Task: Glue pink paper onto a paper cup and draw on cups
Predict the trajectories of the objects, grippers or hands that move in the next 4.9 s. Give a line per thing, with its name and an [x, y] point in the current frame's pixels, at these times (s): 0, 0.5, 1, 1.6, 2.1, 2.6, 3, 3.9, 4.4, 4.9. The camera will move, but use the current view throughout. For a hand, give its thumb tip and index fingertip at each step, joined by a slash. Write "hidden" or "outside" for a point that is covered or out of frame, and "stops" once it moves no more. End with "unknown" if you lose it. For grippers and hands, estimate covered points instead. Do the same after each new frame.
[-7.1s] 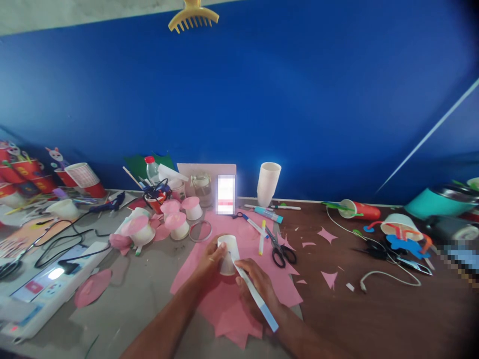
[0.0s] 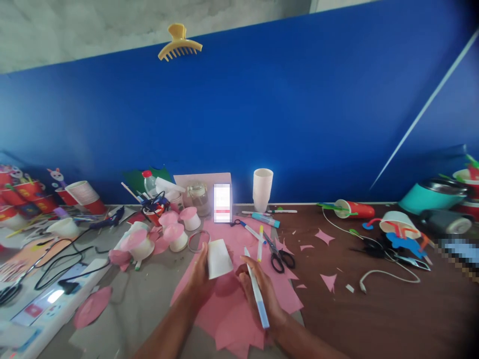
white paper cup: hidden [223, 264] [231, 268] [231, 266] [217, 247] [221, 253] [229, 257] stops
white marker with light blue cap: [257, 289] [253, 290] [256, 285] [253, 282] [259, 276] [261, 269] [264, 266] [245, 247] [259, 239] [267, 229]
right hand: [241, 273]/[238, 258] [237, 278]/[234, 260] [253, 271]/[240, 252] [251, 272]/[242, 254] [252, 262]/[249, 249] [257, 256]/[258, 238] [256, 256]/[256, 241] [246, 238]/[237, 232] [255, 232]/[250, 221] [267, 223]/[262, 214]

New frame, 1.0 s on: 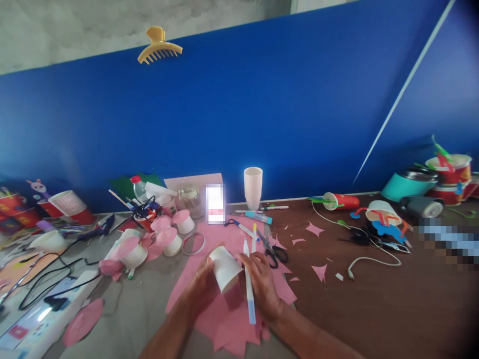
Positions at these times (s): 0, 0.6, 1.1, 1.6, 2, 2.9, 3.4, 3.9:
white paper cup: [225, 268] [225, 266] [211, 249] [216, 254] [224, 258] stops
white marker with light blue cap: [249, 283] [248, 280] [254, 274] [255, 267] [258, 263] [239, 246] [252, 237] [261, 226]
left hand: [211, 257]/[223, 247] [211, 257]/[223, 242] [210, 248]/[200, 234] [220, 260]/[206, 239] [230, 267]/[224, 246] stops
right hand: [246, 270]/[233, 252] [246, 271]/[236, 254] [246, 261]/[243, 248] [250, 254]/[251, 237] [249, 254]/[249, 239] [239, 237]/[231, 232] [248, 231]/[243, 220] [260, 221]/[255, 212]

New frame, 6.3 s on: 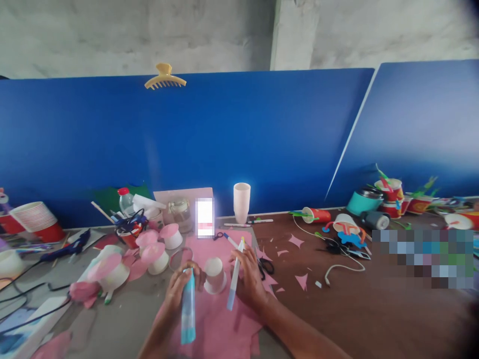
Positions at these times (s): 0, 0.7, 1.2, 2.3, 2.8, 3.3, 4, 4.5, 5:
white marker with light blue cap: [236, 274] [241, 273] [234, 273] [252, 243] [243, 257] [239, 267] [234, 267] [237, 267] [263, 239]
blue glue stick: hidden [211, 329] [216, 330] [214, 328] [213, 327] [213, 326] [211, 324] [205, 318] [198, 313]
right hand: [235, 265]/[229, 252] [237, 264]/[232, 248] [229, 267]/[222, 254] [251, 235]/[236, 249] [233, 254]/[238, 269] [228, 263]/[232, 278] [222, 266]/[227, 280] [217, 272]/[224, 289] [253, 240]/[259, 250]

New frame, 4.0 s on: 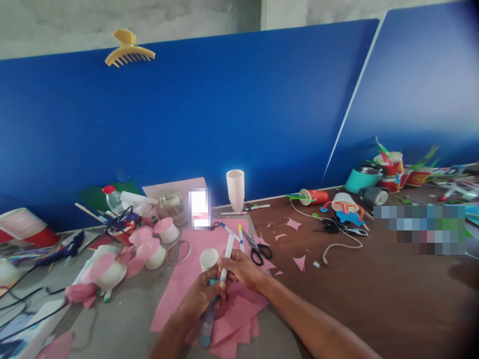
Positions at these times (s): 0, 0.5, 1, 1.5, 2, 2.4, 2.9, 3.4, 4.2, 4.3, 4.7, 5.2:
white marker with light blue cap: [226, 260] [226, 262] [259, 226] [250, 224] stops
blue glue stick: [208, 315] [201, 311] [193, 307] [192, 277] [216, 269] [220, 262] [221, 263] [224, 267] [222, 262] [217, 255] [228, 267] [283, 216]
right hand: [216, 258]/[224, 271] [211, 265]/[220, 280] [250, 228]/[256, 237] [220, 257]/[215, 258] [219, 264]/[217, 263] [224, 243]/[231, 257] [225, 241]/[235, 254] [225, 243]/[238, 256] [221, 247]/[228, 248] [222, 247]/[221, 244] [211, 268]/[220, 283] [291, 192]/[278, 208]

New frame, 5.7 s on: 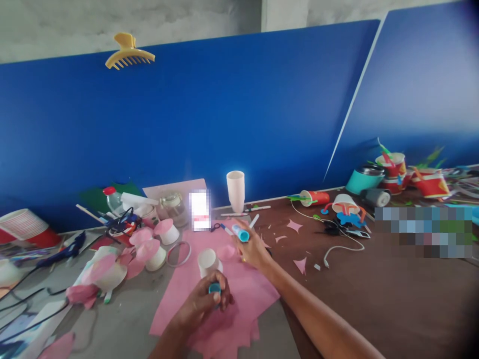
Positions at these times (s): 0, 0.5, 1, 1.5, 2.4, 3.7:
blue glue stick: [239, 232] [225, 251] [233, 244] [238, 240] [219, 258] [254, 276]
blue glue stick cap: [214, 289] [219, 293] [215, 287] [212, 285] [187, 281] [220, 300]
pink paper circle: [228, 253] [228, 255] [229, 257] [232, 252] [207, 279] [238, 296]
left hand: [221, 296]/[222, 291] [231, 298]/[231, 299] [226, 291]/[226, 291] [224, 286]/[223, 286] [201, 270]/[198, 265] [233, 298]/[233, 278]
right hand: [232, 236]/[228, 220] [231, 263]/[216, 245] [231, 255]/[222, 232] [230, 246]/[227, 230] [207, 270]/[209, 249] [260, 269]/[249, 271]

